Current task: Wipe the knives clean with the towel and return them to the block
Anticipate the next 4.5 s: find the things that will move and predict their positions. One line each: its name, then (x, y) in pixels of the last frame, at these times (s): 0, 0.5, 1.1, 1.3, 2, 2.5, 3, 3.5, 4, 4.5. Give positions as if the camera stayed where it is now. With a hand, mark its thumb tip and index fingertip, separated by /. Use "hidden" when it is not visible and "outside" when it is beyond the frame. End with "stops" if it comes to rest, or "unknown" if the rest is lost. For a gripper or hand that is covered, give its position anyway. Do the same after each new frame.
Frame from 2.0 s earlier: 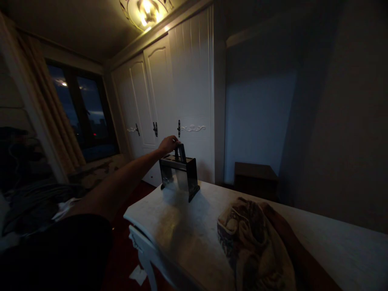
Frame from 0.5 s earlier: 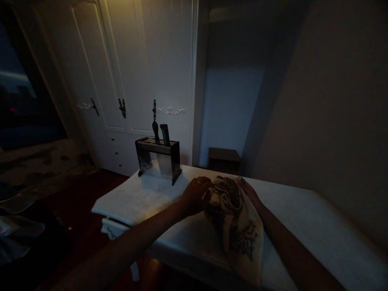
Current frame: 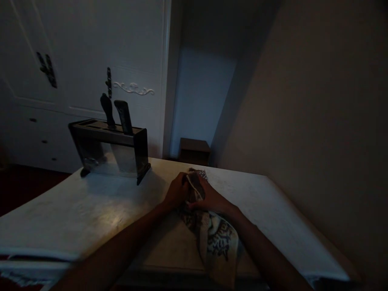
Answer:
patterned beige towel: (207, 220) (205, 216) (275, 236) (296, 235) (295, 228) (299, 221) stops
left hand: (187, 182)/(192, 178) (184, 178)/(186, 179) (182, 181)/(184, 181) (181, 181)/(183, 181) (181, 181)/(184, 181) (180, 182)/(184, 180) (180, 182)/(183, 181) (178, 184)/(181, 181) (155, 181)/(159, 178) (68, 153)/(65, 149)
right hand: (190, 208)/(194, 173) (199, 195)/(196, 174) (268, 211)/(257, 195) (289, 217)/(275, 203) (282, 204)/(271, 193) (203, 188)/(199, 184) (196, 193)/(191, 189) (196, 192)/(190, 189) (196, 192)/(191, 188) (186, 186)/(183, 179)

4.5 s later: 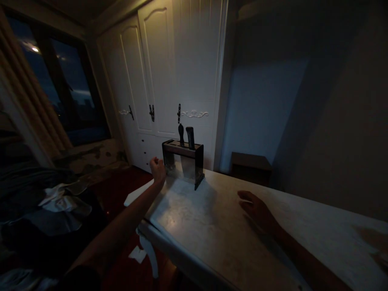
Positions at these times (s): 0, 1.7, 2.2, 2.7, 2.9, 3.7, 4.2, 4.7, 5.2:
black and steel knife block: (183, 162) (282, 176) (367, 196) outside outside stops
knife with curved black handle: (181, 135) (293, 141) outside outside stops
right hand: (239, 201)/(235, 193) (309, 181)/(314, 172) outside outside (360, 209)/(368, 198) (244, 202)/(240, 200) stops

